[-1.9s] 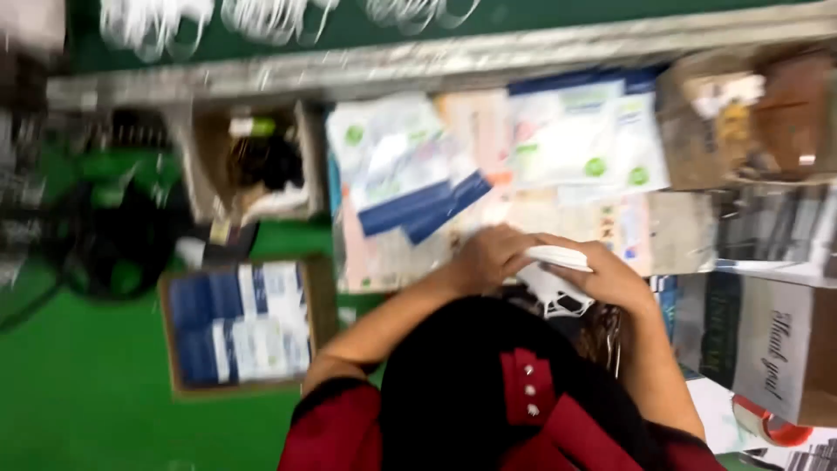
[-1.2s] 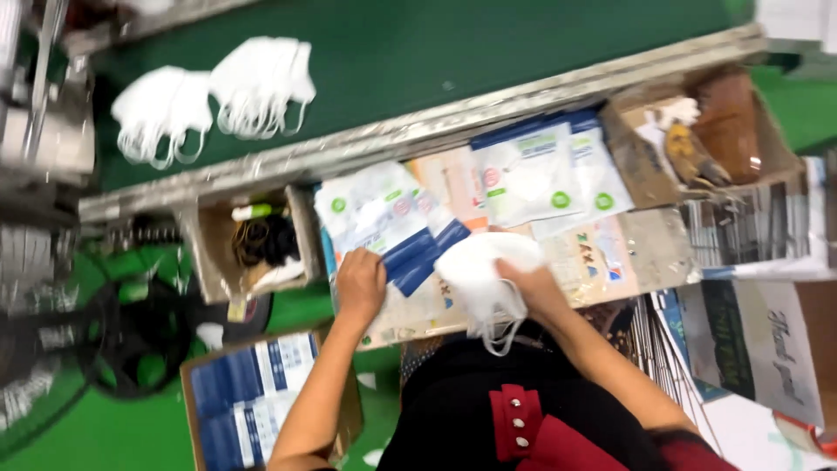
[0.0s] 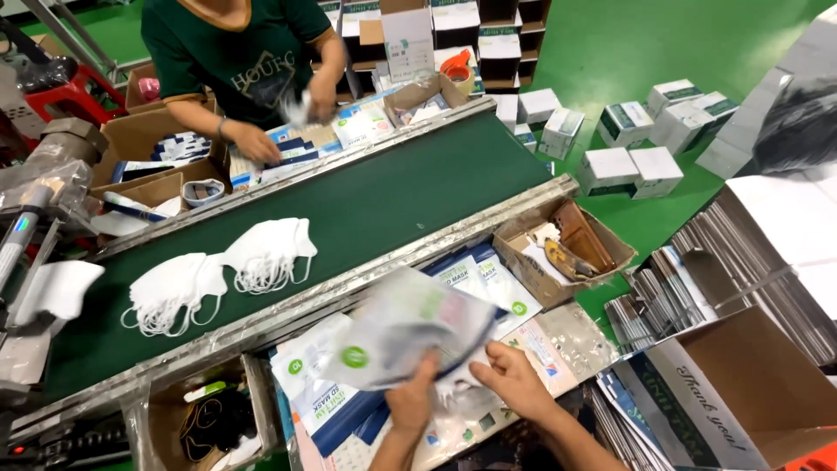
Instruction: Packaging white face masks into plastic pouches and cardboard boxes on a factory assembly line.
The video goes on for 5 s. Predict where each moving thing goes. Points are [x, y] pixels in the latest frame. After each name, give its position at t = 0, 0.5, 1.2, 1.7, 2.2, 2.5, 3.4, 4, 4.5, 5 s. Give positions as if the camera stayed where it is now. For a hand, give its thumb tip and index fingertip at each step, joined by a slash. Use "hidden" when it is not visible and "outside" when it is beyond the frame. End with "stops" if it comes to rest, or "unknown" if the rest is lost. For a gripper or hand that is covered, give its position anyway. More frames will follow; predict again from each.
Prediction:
stack of white masks: [271, 251] [271, 251] [271, 251] [271, 251] [271, 251] [283, 197] [453, 379] [438, 389] [445, 372] [437, 362]
blue and white mask pouch: [412, 330] [451, 333] [474, 364] [476, 395] [473, 284] stops
blue and white mask pouch: [320, 379] [320, 379] [320, 379] [320, 379] [320, 379] [320, 379] [320, 379] [320, 379] [320, 379] [361, 329]
left hand: [440, 359]/[437, 344] [473, 373]/[467, 357] [445, 380]/[442, 373] [457, 406]/[455, 402] [359, 285]/[327, 243] [316, 218]/[308, 205] [445, 390]/[446, 369] [440, 407]/[431, 383] [332, 432]/[332, 419] [368, 385]/[363, 389]
right hand: [477, 368]/[480, 359] [476, 394]/[457, 346] [519, 356]/[521, 337] [520, 386]/[518, 381] [508, 312]/[532, 271] [504, 314]/[506, 283] [471, 385]/[469, 357] [459, 410]/[451, 384] [489, 382]/[478, 371] [430, 369]/[421, 349]

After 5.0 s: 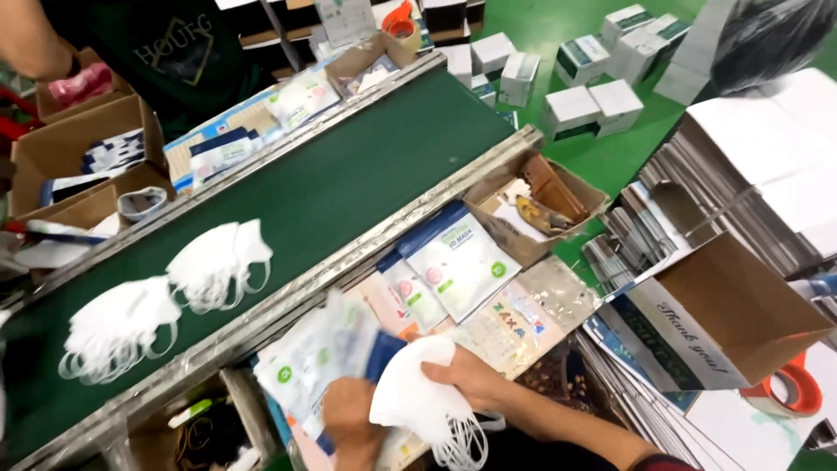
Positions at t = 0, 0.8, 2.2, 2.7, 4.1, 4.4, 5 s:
stack of white masks: [425, 392] [478, 436] hidden hidden hidden hidden hidden
stack of white masks: [218, 262] [218, 262] [218, 262] [218, 262] [380, 331] [417, 347] [441, 375]
blue and white mask pouch: [343, 351] [405, 375] [455, 373] [443, 301] [425, 256] stops
left hand: [366, 392]/[361, 397] [426, 402]/[405, 373] [445, 393]/[438, 386] [436, 301]/[428, 298] [456, 365]/[454, 337] [452, 377]/[436, 353] [415, 390]/[415, 385]
right hand: [426, 365]/[413, 345] [457, 369]/[447, 345] [515, 361]/[510, 355] [484, 353]/[494, 308] [479, 356]/[470, 333] [467, 369]/[460, 338] [478, 380]/[454, 360]

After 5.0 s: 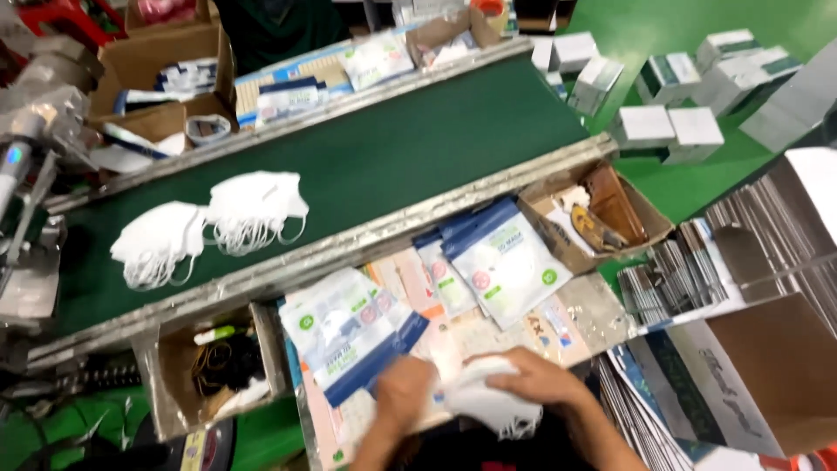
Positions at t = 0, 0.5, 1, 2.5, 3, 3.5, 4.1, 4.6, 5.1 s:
stack of white masks: [490, 395] [504, 339] [466, 360] hidden hidden hidden hidden hidden hidden
blue and white mask pouch: [506, 263] [506, 263] [506, 263] [506, 263] [506, 263] [506, 263] [506, 263] [458, 266] [431, 268]
blue and white mask pouch: [347, 334] [347, 334] [356, 334] [502, 310] [531, 316] [535, 366] [544, 370] [476, 271] [411, 276]
left hand: [427, 378]/[427, 373] [361, 372]/[357, 354] [366, 371]/[368, 365] [509, 360]/[497, 339] [534, 352]/[533, 332] [524, 395]/[518, 376] [518, 380]/[513, 368] [473, 274]/[441, 263] [416, 294]/[415, 279]
right hand: [493, 386]/[472, 360] [523, 326]/[515, 315] [478, 334]/[471, 321] [523, 356]/[516, 323] [546, 371]/[530, 331] [581, 390]/[583, 372] [603, 351]/[603, 349] [504, 267]/[525, 233] [565, 262]/[566, 234]

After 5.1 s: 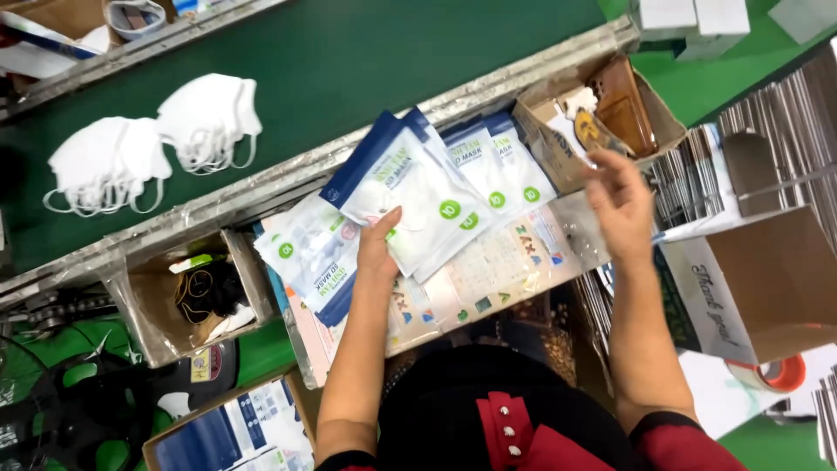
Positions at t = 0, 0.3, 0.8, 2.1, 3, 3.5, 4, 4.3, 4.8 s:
stack of white masks: [209, 120] [209, 120] [209, 120] [209, 120] [268, 55] [447, 296] [456, 304] [435, 303] [528, 289]
blue and white mask pouch: [451, 177] [462, 198] [460, 227] hidden hidden hidden hidden hidden hidden
blue and white mask pouch: [425, 190] [452, 196] [453, 224] hidden hidden hidden hidden hidden hidden
blue and white mask pouch: [403, 196] [446, 194] [457, 226] hidden hidden hidden hidden hidden hidden
blue and white mask pouch: [309, 255] [309, 255] [309, 255] [309, 255] [309, 255] [309, 255] [309, 255] [309, 255] [285, 283]
blue and white mask pouch: [481, 170] [486, 185] [459, 224] hidden hidden hidden hidden hidden hidden
blue and white mask pouch: [523, 164] [501, 172] [462, 222] hidden hidden hidden hidden hidden hidden
left hand: [408, 213]/[408, 196] [448, 206]/[421, 190] [454, 249]/[441, 221] [500, 342]/[479, 286] [297, 90]/[292, 77] [453, 299]/[436, 260] [457, 298]/[449, 266] [445, 302]/[431, 273] [347, 325]/[346, 323]
right hand: [577, 188]/[584, 156] [497, 186]/[522, 162] [501, 247]/[524, 180] [704, 322]/[719, 308] [614, 255]/[613, 223] [469, 241]/[464, 227] [475, 292]/[479, 260] [468, 297]/[462, 273] [541, 278]/[544, 266]

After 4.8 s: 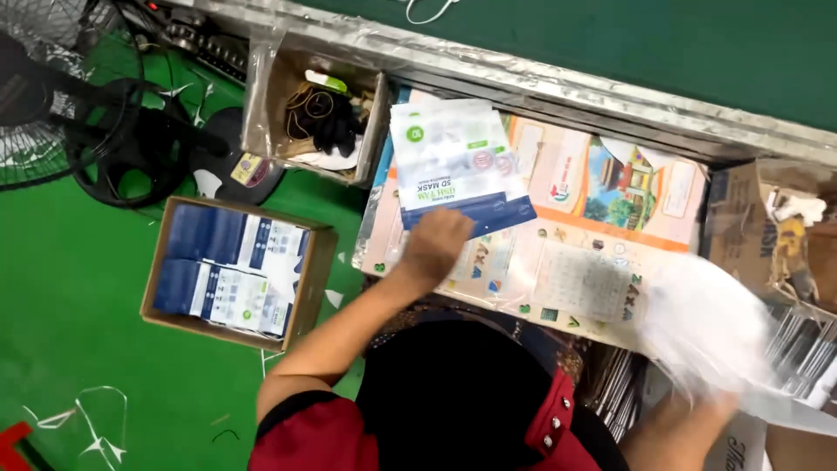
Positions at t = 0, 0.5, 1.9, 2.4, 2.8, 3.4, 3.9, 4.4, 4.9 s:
stack of white masks: [704, 327] [604, 319] hidden hidden hidden hidden hidden hidden hidden
stack of white masks: outside outside outside outside outside outside outside outside [673, 212]
blue and white mask pouch: [451, 164] [534, 202] [618, 285] [592, 246] [651, 241] [610, 281] [694, 266] [714, 237] [714, 237]
left hand: [465, 237]/[466, 235] [528, 252]/[523, 251] [652, 294]/[666, 274] [615, 280]/[624, 244] [622, 317]/[637, 297] [613, 278]/[622, 266] [614, 153]/[635, 93] outside [636, 266]/[659, 223]
right hand: [663, 316]/[670, 308] [636, 294]/[637, 272] [630, 283]/[628, 263] [612, 293]/[614, 273] [638, 290]/[631, 282] [694, 305]/[694, 301] [814, 281]/outside [692, 388]/[690, 375] [631, 261]/[655, 226]

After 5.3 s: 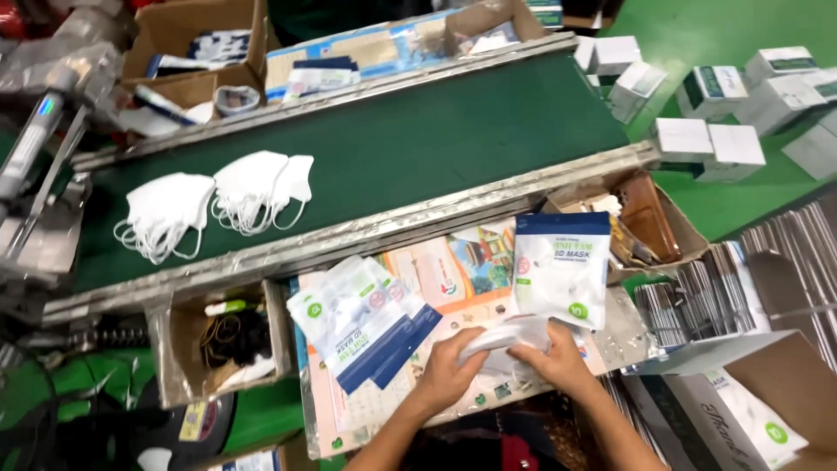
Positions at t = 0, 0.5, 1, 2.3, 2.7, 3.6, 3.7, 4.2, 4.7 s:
stack of white masks: [505, 343] [509, 358] [507, 348] [478, 365] [447, 375] hidden hidden hidden hidden
blue and white mask pouch: [357, 321] [357, 321] [357, 321] [327, 339] [412, 324] [445, 321] [448, 318] [473, 332] [471, 364]
left hand: [484, 354]/[484, 329] [475, 361]/[478, 349] [467, 357]/[465, 333] [342, 390]/[341, 387] [416, 369]/[411, 372] [458, 357]/[444, 333] [468, 359]/[457, 333] [502, 394]/[492, 361] [433, 365]/[432, 358]
right hand: [514, 352]/[513, 327] [510, 359]/[504, 343] [523, 353]/[514, 331] [500, 342]/[494, 326] [461, 348]/[451, 339] [476, 348]/[469, 320] [474, 345]/[471, 319] [493, 357]/[478, 338] [514, 346]/[516, 330]

